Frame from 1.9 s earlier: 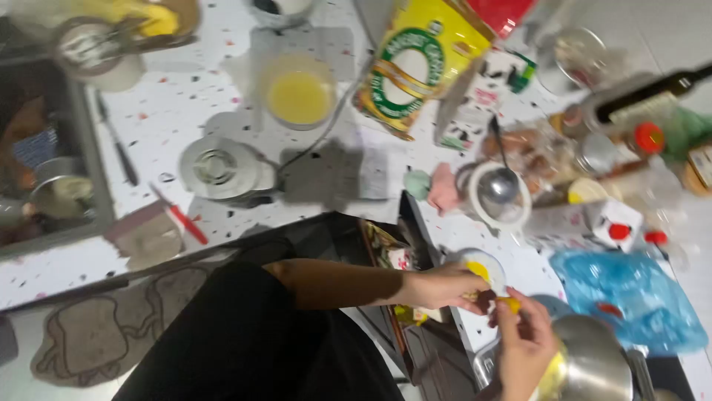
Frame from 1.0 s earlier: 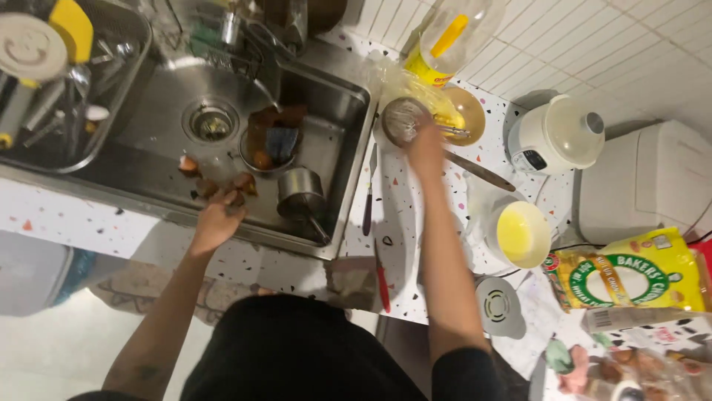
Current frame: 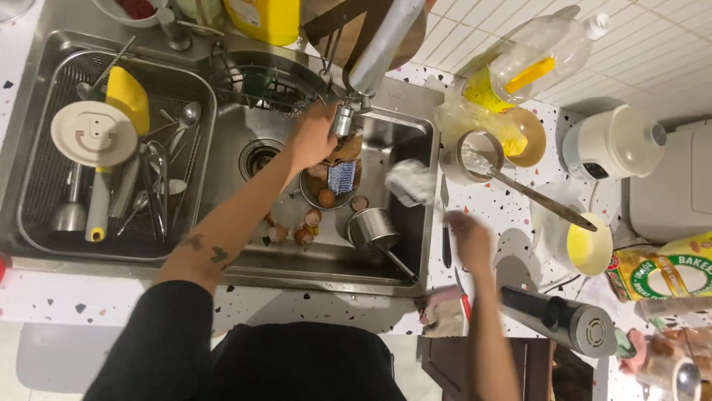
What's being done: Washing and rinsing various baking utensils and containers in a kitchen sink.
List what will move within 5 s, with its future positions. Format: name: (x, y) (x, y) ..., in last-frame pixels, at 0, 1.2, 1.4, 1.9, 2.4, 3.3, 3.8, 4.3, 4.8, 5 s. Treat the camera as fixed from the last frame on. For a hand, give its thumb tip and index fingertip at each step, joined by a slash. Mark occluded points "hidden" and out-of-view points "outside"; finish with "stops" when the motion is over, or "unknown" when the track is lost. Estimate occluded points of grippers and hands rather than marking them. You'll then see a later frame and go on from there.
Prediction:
pair of metal mixer beaters: (414, 186) (341, 166) (343, 166) (385, 183) (379, 215) (155, 356) outside outside outside outside
blue and white dishcloth: (342, 176) (312, 170) (307, 175) (328, 173) stops
grey trash bin lid: (67, 359) (67, 359) (67, 359) (67, 359) (67, 359) (145, 320) (110, 381) outside stops
grey and chrome faucet: (367, 69) (374, 62) (374, 62) (374, 62) (372, 66) (310, 100) stops
left hand: (332, 130)/(338, 99) (297, 167)/(296, 167) (295, 166)/(294, 164) (329, 149)/(335, 147) (346, 114)/(344, 113) (198, 312)/(190, 302) (176, 375)/(169, 363) (82, 390)/(83, 376) (69, 353)/(63, 354) (80, 353)/(69, 346)
right hand: (456, 222)/(449, 217) (364, 204)/(365, 204) (366, 205)/(369, 204) (399, 225)/(400, 224) (397, 251)/(396, 252) (245, 322)/(248, 323) (164, 360)/(171, 352) (126, 386)/(130, 374) (125, 377)/(131, 369) (130, 370)/(135, 364)

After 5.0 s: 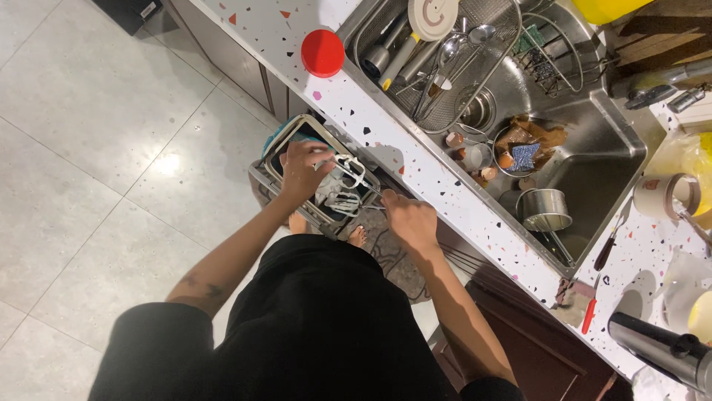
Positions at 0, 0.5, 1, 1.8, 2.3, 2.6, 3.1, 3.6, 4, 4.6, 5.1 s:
pair of metal mixer beaters: (350, 189) (353, 196) (358, 188) (355, 192) (359, 191) (348, 200) (348, 190) (350, 194) (361, 182) (353, 184) (361, 164)
left hand: (332, 167)/(332, 156) (346, 174)/(345, 172) (339, 160)/(341, 148) (328, 174)/(333, 174) (342, 192)/(344, 182) (340, 183)/(346, 177) (333, 163)/(335, 155) (334, 170)/(333, 165) (327, 171)/(328, 165) (331, 180)/(338, 175) (330, 174)/(330, 157)

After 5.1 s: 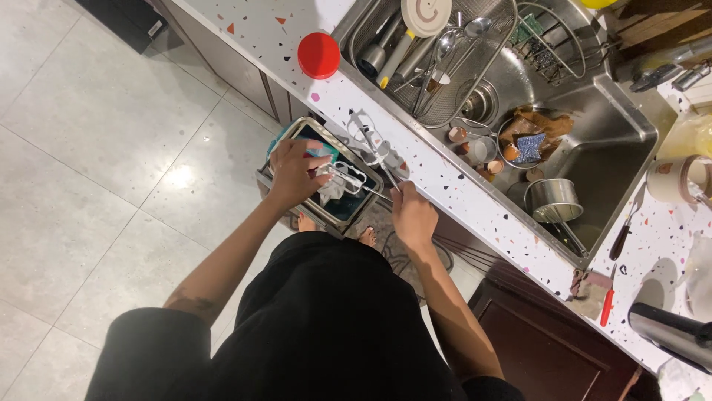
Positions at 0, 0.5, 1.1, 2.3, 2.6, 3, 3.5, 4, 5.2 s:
pair of metal mixer beaters: (358, 167) (360, 165) (360, 164) (359, 169) (366, 166) (365, 169) (372, 161) (383, 167) (353, 160)
left hand: (328, 179)/(328, 163) (345, 188)/(345, 185) (331, 166)/(339, 157) (342, 184)/(340, 180) (339, 165)/(332, 167) (339, 178)/(327, 175) (349, 186)/(339, 185) (340, 177)/(336, 172) (328, 167)/(323, 164)
right hand: (393, 190)/(399, 190) (385, 184)/(394, 183) (395, 185)/(404, 182) (398, 180)/(406, 179) (406, 183)/(414, 182) (403, 185)/(410, 184) (406, 186)/(416, 185) (413, 194)/(422, 194) (375, 194)/(385, 193)

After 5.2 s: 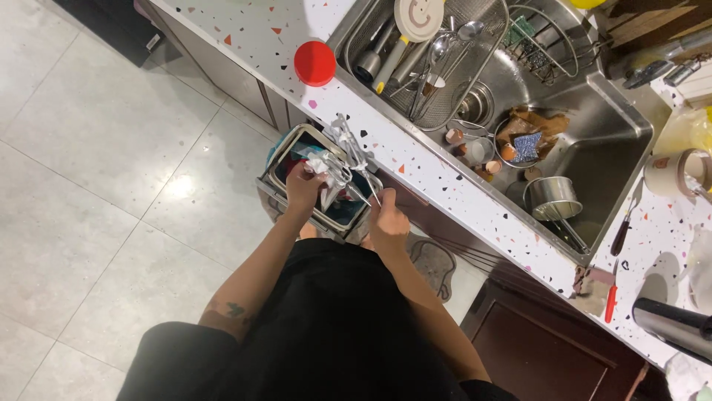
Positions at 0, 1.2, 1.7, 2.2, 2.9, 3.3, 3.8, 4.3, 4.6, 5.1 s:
pair of metal mixer beaters: (349, 167) (351, 184) (352, 183) (416, 186) (589, 121) (591, 147) (595, 140) (618, 147) (626, 134) (620, 136)
grey trash bin lid: (278, 207) (278, 207) (278, 207) (308, 208) (312, 221) (357, 191) (407, 201) stops
grey and chrome faucet: (665, 63) (665, 63) (665, 63) (696, 75) outside outside stops
left hand: (325, 173)/(320, 171) (335, 169)/(330, 154) (329, 161)/(324, 154) (302, 194)/(301, 162) (293, 195)/(254, 209) (337, 170)/(307, 153) (595, 128)/(595, 135) (611, 152)/(610, 138) (610, 149)/(617, 131) (612, 153)/(621, 139)
right hand: (372, 200)/(382, 198) (374, 211)/(381, 210) (375, 213)/(382, 210) (448, 227)/(452, 225) (631, 133)/(666, 113) (622, 162)/(648, 136) (606, 176)/(592, 178) (629, 149)/(630, 140) (633, 146)/(639, 138) (622, 148)/(627, 138)

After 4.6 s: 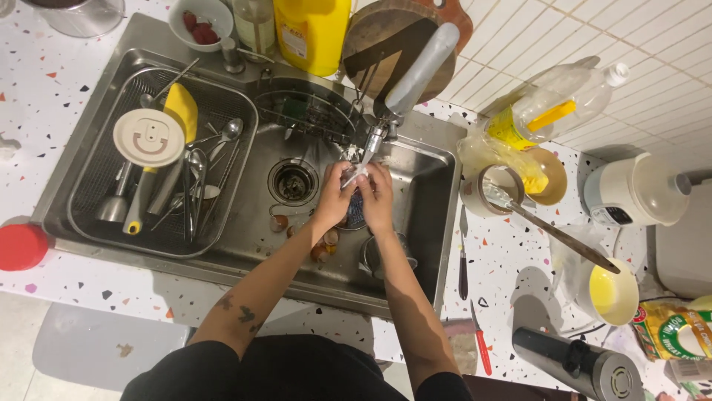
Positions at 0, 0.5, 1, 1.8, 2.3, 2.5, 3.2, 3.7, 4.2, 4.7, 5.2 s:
pair of metal mixer beaters: (355, 165) (357, 166) (362, 185) (366, 193) (353, 183) (354, 182) (354, 173) (357, 175) (360, 190) (357, 178) (364, 187)
blue and white dishcloth: (354, 209) (354, 209) (354, 209) (354, 209) (354, 209) (354, 209) (354, 209) (350, 208) (346, 207) (342, 205) (342, 187)
left hand: (355, 181)/(349, 164) (358, 185)/(354, 171) (367, 170)/(365, 170) (355, 169)/(360, 171) (348, 160)/(352, 161) (353, 164)/(354, 159) (351, 156)/(352, 150) (349, 165)/(344, 160) (351, 154)/(349, 163) (346, 205)/(341, 196) (336, 183)/(338, 186)
right hand: (361, 177)/(364, 166) (368, 175)/(371, 163) (370, 181)/(361, 176) (379, 179)/(360, 189) (367, 168)/(353, 172) (367, 166)/(364, 169) (370, 174)/(369, 164) (350, 177)/(348, 195) (358, 202)/(354, 206) (357, 195)/(352, 203) (363, 202)/(359, 208)

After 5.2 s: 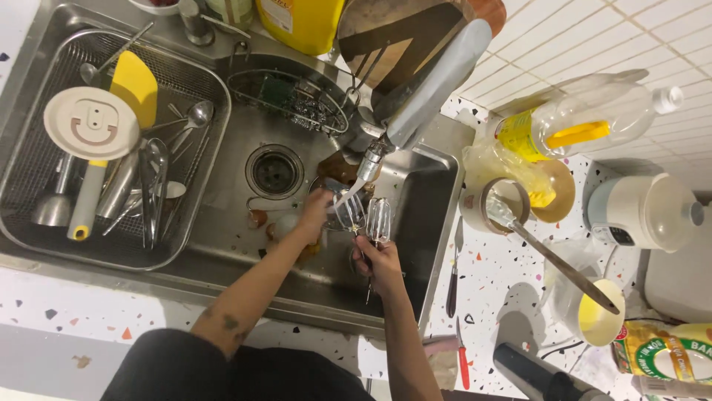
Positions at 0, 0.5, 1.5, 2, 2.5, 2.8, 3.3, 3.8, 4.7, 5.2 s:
pair of metal mixer beaters: (365, 221) (375, 232) (370, 222) (368, 226) (378, 238) (372, 235) (377, 222) (382, 223) (375, 227) (361, 213)
blue and white dishcloth: (337, 204) (343, 213) (348, 225) (353, 226) (354, 224) (336, 202) (346, 221) (338, 217) (344, 206) (334, 216)
left hand: (331, 196)/(333, 199) (343, 202)/(328, 184) (344, 214)/(334, 201) (338, 202)/(342, 200) (345, 218)/(349, 210) (329, 199)/(331, 192) (348, 208)/(345, 206) (335, 210)/(340, 211) (342, 189)/(338, 198) (321, 191)/(322, 193)
right hand: (361, 238)/(356, 243) (362, 251)/(358, 254) (358, 243)/(354, 247) (357, 248)/(355, 249) (361, 253)/(361, 256) (358, 249)/(357, 250) (352, 233)/(352, 227) (354, 229)/(355, 222) (352, 238)/(353, 231) (352, 231)/(358, 224)

